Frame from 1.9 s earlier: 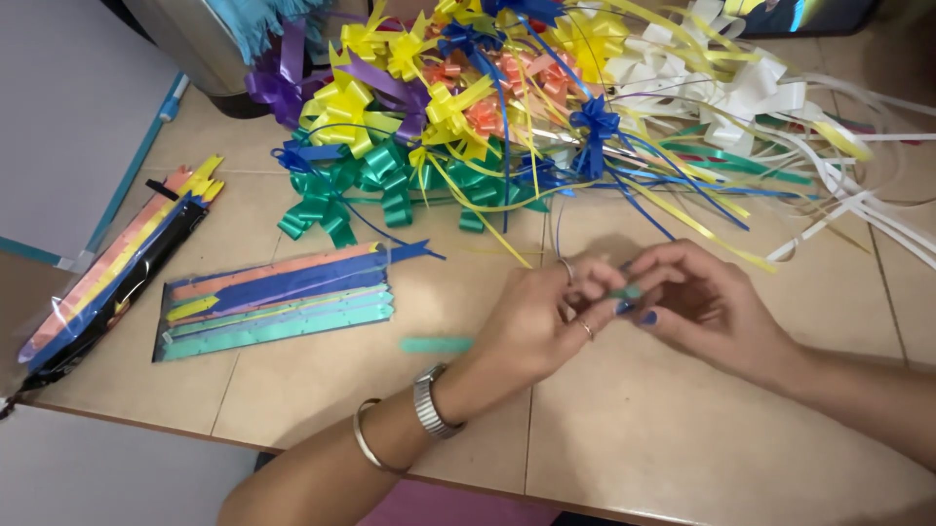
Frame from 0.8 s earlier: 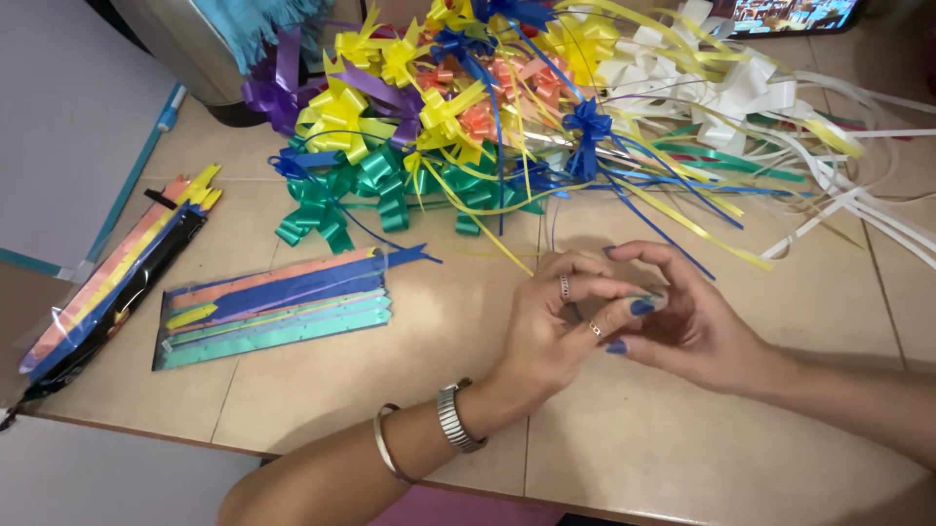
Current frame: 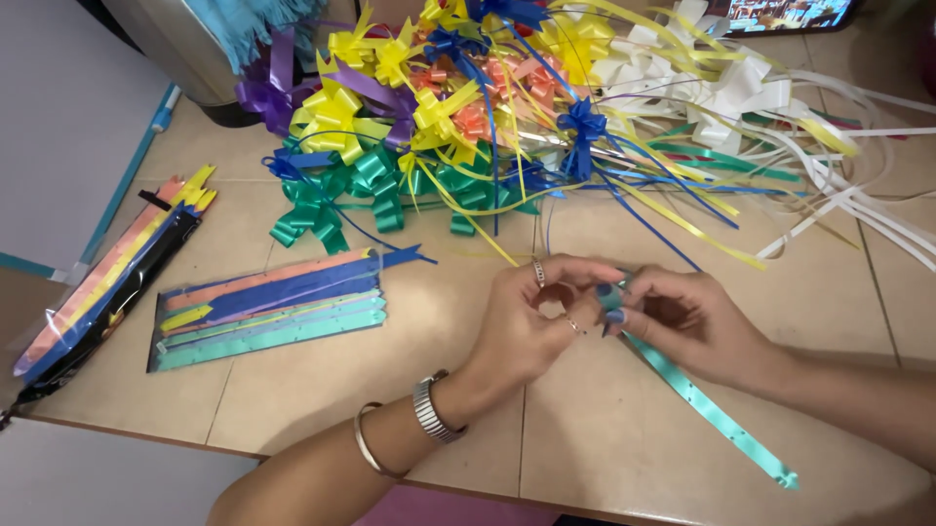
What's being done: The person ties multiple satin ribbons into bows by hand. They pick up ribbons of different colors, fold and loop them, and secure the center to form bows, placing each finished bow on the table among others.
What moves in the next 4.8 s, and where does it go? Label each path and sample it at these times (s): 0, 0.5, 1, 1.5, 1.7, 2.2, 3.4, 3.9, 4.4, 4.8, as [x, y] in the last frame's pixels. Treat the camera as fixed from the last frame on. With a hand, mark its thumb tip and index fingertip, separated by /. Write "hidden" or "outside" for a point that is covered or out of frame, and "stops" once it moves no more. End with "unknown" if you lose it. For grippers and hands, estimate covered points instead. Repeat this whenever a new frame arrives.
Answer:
mint green satin pull-bow ribbon: [690, 392] [687, 398] [681, 391] [679, 387] [685, 385] [697, 391] [674, 394] [682, 396] [692, 394] [718, 397]
left hand: [606, 296]/[620, 269] [616, 308]/[608, 271] [590, 287]/[614, 265] [603, 292]/[571, 251] [604, 292]/[575, 255] [596, 300]/[599, 269] [602, 300]/[625, 287] [601, 296]/[612, 275] [600, 296]/[604, 284] [598, 291]/[557, 236]
right hand: [608, 319]/[612, 315] [604, 328]/[609, 333] [623, 320]/[609, 315] [626, 318]/[615, 312] [632, 313]/[628, 289] [634, 326]/[628, 299] [629, 318]/[625, 262] [633, 315]/[626, 262] [639, 321]/[616, 316] [640, 314]/[614, 312]

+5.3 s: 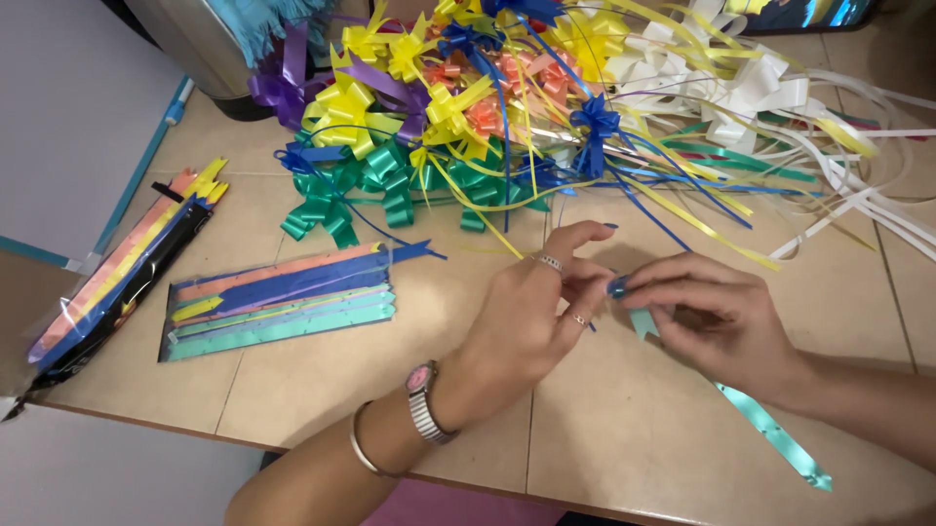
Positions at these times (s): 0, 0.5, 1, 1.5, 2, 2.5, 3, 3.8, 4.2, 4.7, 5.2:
mint green satin pull-bow ribbon: [728, 392] [725, 387] [720, 390] [727, 392] [645, 321] [643, 330] [640, 317] [640, 335] [639, 330] [644, 321] [640, 336]
left hand: [605, 285]/[610, 236] [610, 296]/[619, 273] [607, 285]/[607, 282] [605, 285]/[606, 279] [568, 239]/[569, 235] [432, 145]/[436, 143] [551, 264]/[554, 255] [627, 316]/[620, 312] [626, 315]/[611, 317] [625, 316]/[618, 307] [621, 310]/[593, 285]
right hand: [650, 306]/[626, 304] [655, 306]/[631, 298] [634, 328]/[610, 308] [632, 322]/[607, 309] [632, 329]/[612, 317] [656, 331]/[630, 323] [644, 305]/[627, 303] [637, 324]/[666, 318] [634, 320]/[627, 311] [643, 300]/[636, 296] [629, 320]/[624, 315]

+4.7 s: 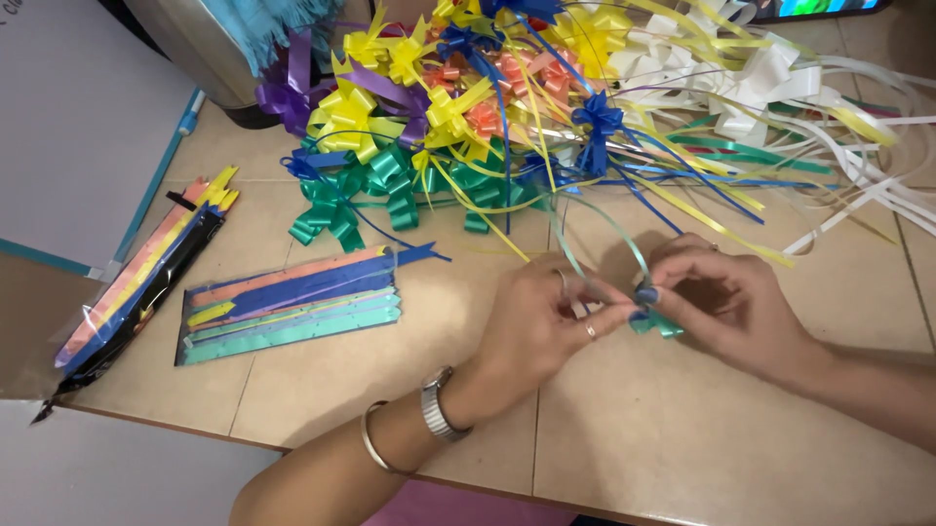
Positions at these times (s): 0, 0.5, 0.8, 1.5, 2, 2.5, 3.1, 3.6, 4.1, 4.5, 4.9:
mint green satin pull-bow ribbon: [654, 320] [649, 335] [650, 335] [648, 316] [649, 315] [653, 311] [618, 270] [587, 278] [582, 257] [600, 278] [626, 312]
left hand: [633, 316]/[626, 306] [629, 309]/[601, 284] [637, 318]/[635, 309] [624, 306]/[628, 306] [621, 300]/[630, 310] [623, 306]/[631, 313] [596, 279]/[598, 278] [546, 228]/[553, 213] [517, 199]/[496, 188] [601, 281]/[593, 202] [621, 346]/[632, 284]
right hand: [653, 298]/[646, 295] [638, 319]/[634, 314] [643, 314]/[640, 312] [651, 300]/[642, 288] [648, 298]/[641, 284] [649, 323]/[639, 283] [700, 258]/[633, 262] [650, 283]/[653, 313] [649, 286]/[704, 314] [660, 286]/[671, 328] [679, 306]/[657, 326]

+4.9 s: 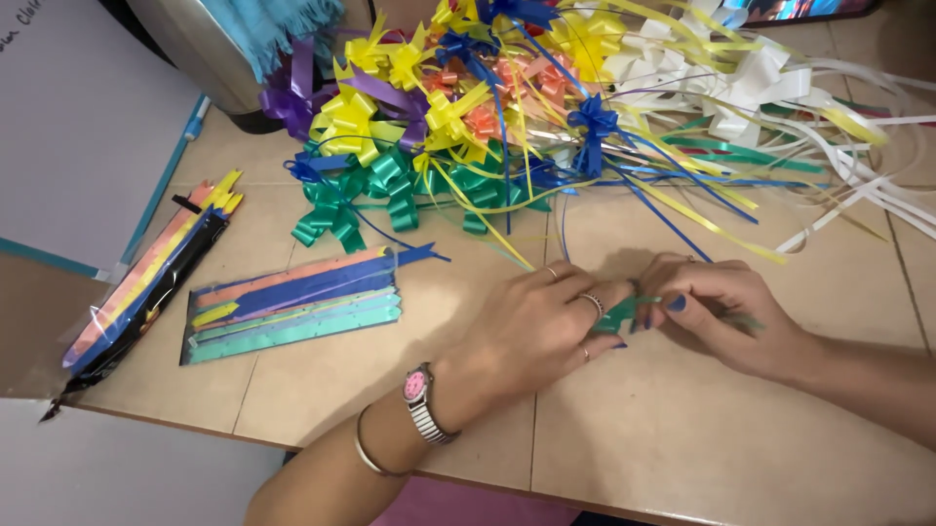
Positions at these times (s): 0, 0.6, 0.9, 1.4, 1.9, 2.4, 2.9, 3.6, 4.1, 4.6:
mint green satin pull-bow ribbon: [622, 313] [599, 291] [622, 317] [613, 276] [583, 240] [546, 217] [648, 324] [526, 191] [414, 112] [468, 210]
left hand: [617, 347]/[627, 285] [610, 299]/[625, 262] [627, 345]/[644, 284] [604, 296]/[607, 252] [584, 259]/[572, 230] [556, 227]/[542, 205] [631, 344]/[639, 305] [505, 187]/[497, 166] [408, 136]/[340, 98] [376, 214]/[377, 224]
right hand: [672, 306]/[652, 326] [689, 275]/[672, 296] [682, 256]/[668, 271] [660, 302]/[659, 324] [645, 319]/[662, 356] [696, 259]/[679, 243] [639, 358]/[615, 235] [651, 299]/[643, 336] [644, 320]/[615, 284] [637, 313]/[617, 286]

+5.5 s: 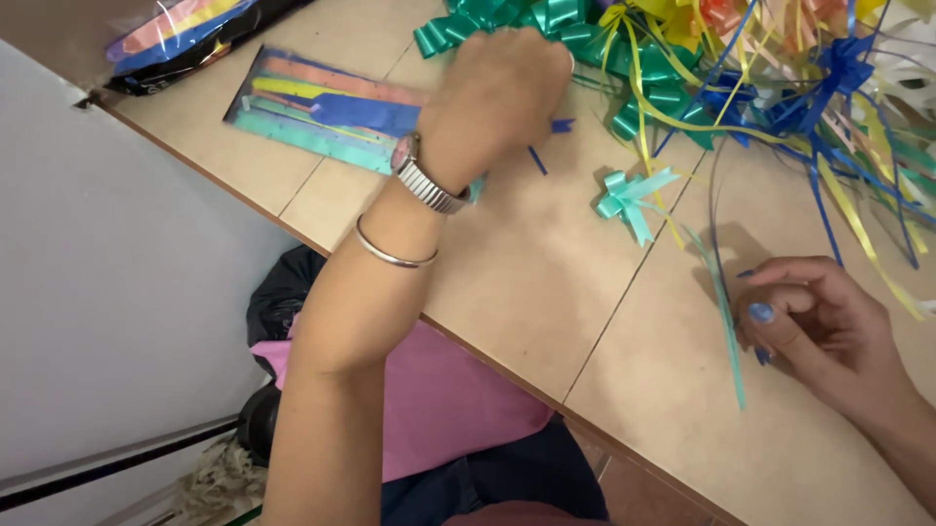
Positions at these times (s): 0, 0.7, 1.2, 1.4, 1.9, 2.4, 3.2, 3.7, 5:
mint green satin pull-bow ribbon: [629, 197] [737, 186] [750, 177] stops
lavender satin pull-bow ribbon: hidden [550, 109] [393, 118] [400, 119] [407, 118] [717, 25] [830, 395] [823, 394] [817, 387]
left hand: [523, 84]/[533, 101] [517, 96]/[533, 106] [518, 139]/[542, 112] [520, 154]/[538, 132] [524, 152]/[538, 156] [706, 14]/[754, 2] [767, 262]/[771, 250] [779, 281]/[732, 255] [787, 279]/[783, 279]
right hand: [762, 314]/[753, 279] [739, 298]/[761, 212] [776, 365]/[793, 334] [749, 407]/[738, 387] [747, 396]/[734, 367] [747, 368]/[762, 340] [764, 290]/[770, 230] [754, 292]/[759, 281] [766, 301]/[778, 294]

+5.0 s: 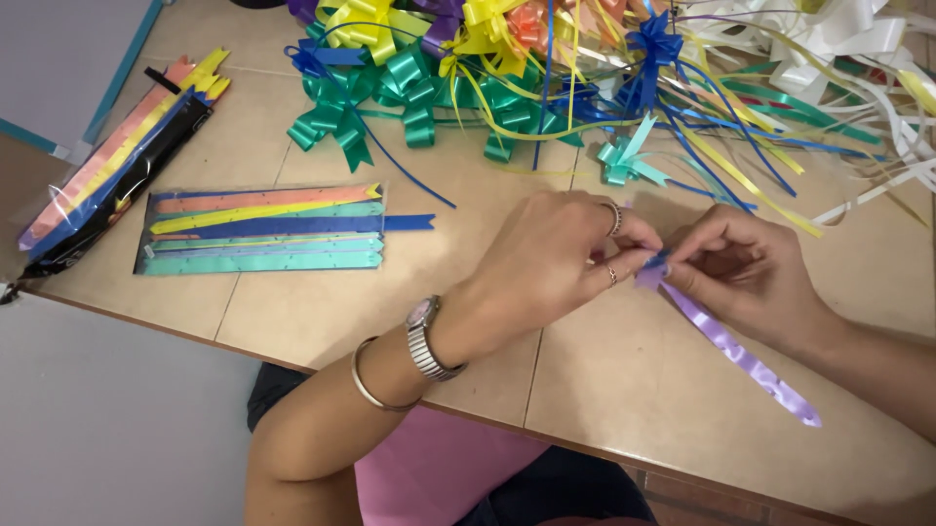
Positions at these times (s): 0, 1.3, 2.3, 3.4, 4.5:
lavender satin pull-bow ribbon: [724, 340] [656, 271] [666, 280] [677, 287] [667, 283]
left hand: [652, 256]/[656, 254] [521, 94]/[539, 92] [663, 257]/[668, 248] [684, 286]/[678, 268] [667, 256]/[637, 239]
right hand: [667, 271]/[674, 261] [664, 272]/[642, 265] [670, 275]/[654, 270] [677, 262]/[664, 277] [670, 272]/[654, 261]

